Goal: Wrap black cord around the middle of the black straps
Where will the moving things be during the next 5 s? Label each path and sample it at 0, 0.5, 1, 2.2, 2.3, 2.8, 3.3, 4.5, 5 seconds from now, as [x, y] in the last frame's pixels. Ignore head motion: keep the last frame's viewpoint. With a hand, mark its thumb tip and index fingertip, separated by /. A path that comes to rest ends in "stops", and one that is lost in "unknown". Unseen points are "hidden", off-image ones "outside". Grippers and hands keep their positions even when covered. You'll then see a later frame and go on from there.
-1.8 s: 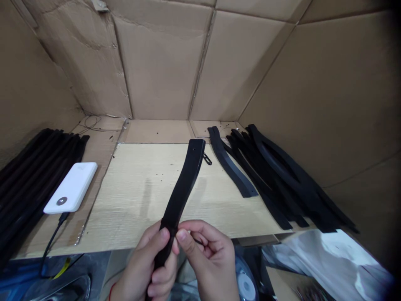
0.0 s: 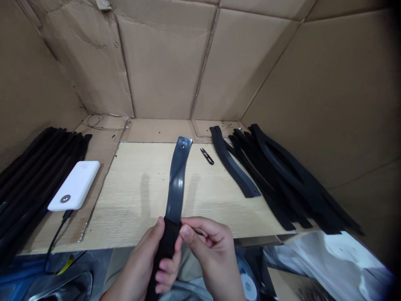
thin black cord: [182, 224] [186, 224] [182, 225] [181, 224] [181, 224] [183, 225] [176, 229] [171, 226] [178, 220]
left hand: [166, 213]/[178, 247] [157, 215]/[182, 232] [169, 221]/[174, 274] [167, 217]/[178, 240] [176, 222]/[179, 236] [179, 224]/[180, 244] [151, 216]/[180, 211] [153, 209]/[197, 219] [165, 210]/[190, 230]
right hand: [178, 224]/[178, 222] [176, 225]/[179, 221] [174, 232]/[176, 217] [177, 223]/[178, 222] [178, 223]/[179, 221] [178, 226]/[180, 225] [174, 229]/[169, 212] [167, 227]/[175, 222] [169, 221]/[179, 224]

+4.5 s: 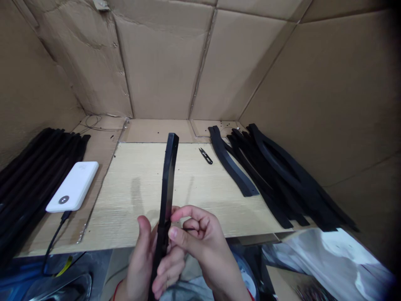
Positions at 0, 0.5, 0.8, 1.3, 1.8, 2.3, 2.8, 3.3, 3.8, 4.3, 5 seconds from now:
curved black strap: [162, 234] [167, 234] [167, 234] [164, 236] [167, 237] [170, 234] [168, 236] [170, 239] [176, 227] [172, 225] [168, 167]
thin black cord: [169, 226] [177, 219] [174, 219] [176, 225] [178, 223] [179, 218] [177, 228] [182, 228] [188, 219] [183, 216] [193, 168]
left hand: [152, 209]/[195, 218] [164, 210]/[188, 229] [162, 217]/[181, 207] [157, 216]/[176, 199] [162, 218]/[183, 204] [166, 213]/[177, 248] [162, 218]/[170, 266] [163, 218]/[174, 271] [179, 226]/[181, 240] [173, 221]/[176, 239] [172, 133]/[178, 145]
right hand: [166, 226]/[174, 222] [168, 220]/[178, 223] [172, 218]/[178, 223] [174, 226]/[173, 223] [176, 225]/[175, 219] [176, 221]/[177, 222] [177, 228]/[179, 234] [179, 230]/[180, 225] [184, 217]/[181, 214] [183, 213]/[182, 213] [180, 127]/[181, 132]

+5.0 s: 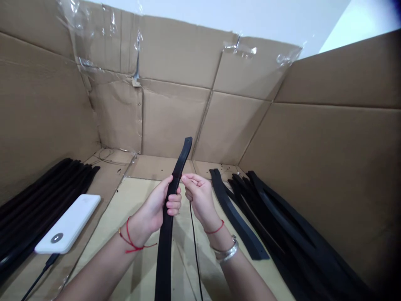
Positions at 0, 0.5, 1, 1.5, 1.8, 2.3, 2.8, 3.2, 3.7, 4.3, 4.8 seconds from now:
curved black strap: [168, 213] [162, 213] [163, 207] [168, 213] [168, 211] [168, 209] [167, 211] [167, 207] [169, 205] [171, 206] [167, 206]
thin black cord: [192, 217] [183, 219] [181, 221] [188, 217] [187, 217] [183, 218] [186, 218] [185, 218] [186, 216] stops
left hand: [174, 178]/[179, 191] [170, 193]/[164, 206] [172, 194]/[159, 211] [176, 192]/[180, 200] [176, 190]/[179, 196] [172, 193]/[179, 204] [180, 195]/[179, 203] [175, 190]/[178, 201] [174, 192]/[179, 202] [184, 201]/[175, 211] [177, 196]/[172, 207]
right hand: [182, 176]/[182, 179] [175, 188]/[174, 191] [171, 191]/[170, 189] [178, 187]/[181, 189] [179, 187]/[178, 186] [179, 188]/[175, 187] [178, 188]/[183, 194] [180, 188]/[181, 189] stops

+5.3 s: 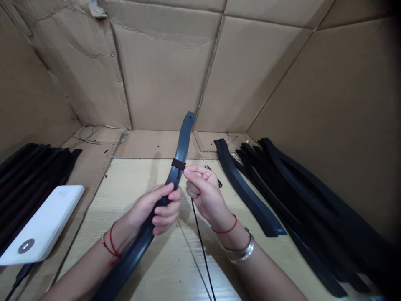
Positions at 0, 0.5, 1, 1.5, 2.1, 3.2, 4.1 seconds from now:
left hand: [176, 183]/[171, 199] [174, 179]/[176, 210] [183, 196]/[181, 193] [179, 182]/[189, 189] [173, 175]/[186, 190] [178, 179]/[176, 201] [175, 177]/[181, 202]
right hand: [184, 169]/[186, 172] [188, 167]/[179, 171] [187, 165]/[194, 173] [189, 165]/[198, 177] [192, 162]/[200, 178] [190, 165]/[188, 174] [187, 165]/[194, 178]

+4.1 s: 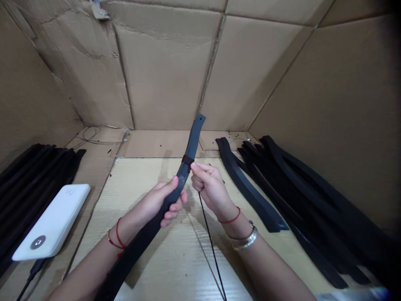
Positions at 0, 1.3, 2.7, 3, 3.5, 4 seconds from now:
left hand: [180, 175]/[186, 199] [186, 177]/[185, 190] [188, 179]/[185, 189] [180, 175]/[184, 188] [177, 177]/[186, 193] [177, 175]/[193, 202]
right hand: [192, 163]/[199, 176] [189, 165]/[199, 180] [185, 167]/[191, 181] [188, 167]/[196, 182] [188, 169]/[190, 181] [188, 170]/[185, 183]

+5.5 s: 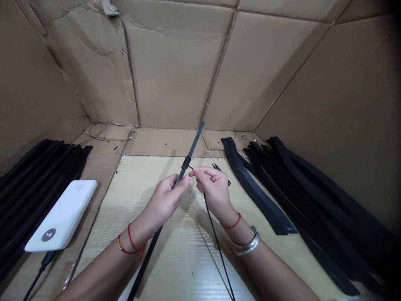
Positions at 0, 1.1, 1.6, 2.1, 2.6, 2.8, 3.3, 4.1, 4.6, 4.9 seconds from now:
curved black strap: [171, 198] [178, 197] [179, 201] [180, 199] [180, 196] [179, 199] [174, 200] stops
thin black cord: [207, 207] [210, 210] [211, 211] [212, 211] [214, 209] [213, 208] [208, 210] [209, 210] [214, 218] [212, 215]
left hand: [191, 174]/[186, 188] [188, 174]/[192, 190] [194, 180]/[196, 191] [189, 176]/[194, 192] [187, 176]/[198, 193] [184, 174]/[198, 187] [192, 175]/[187, 197] [189, 173]/[189, 192] stops
right hand: [193, 168]/[190, 176] [197, 171]/[188, 168] [199, 170]/[197, 176] [198, 168]/[202, 181] [199, 167]/[197, 176] [196, 168]/[191, 169] [189, 173]/[190, 180] [192, 172]/[190, 177] stops

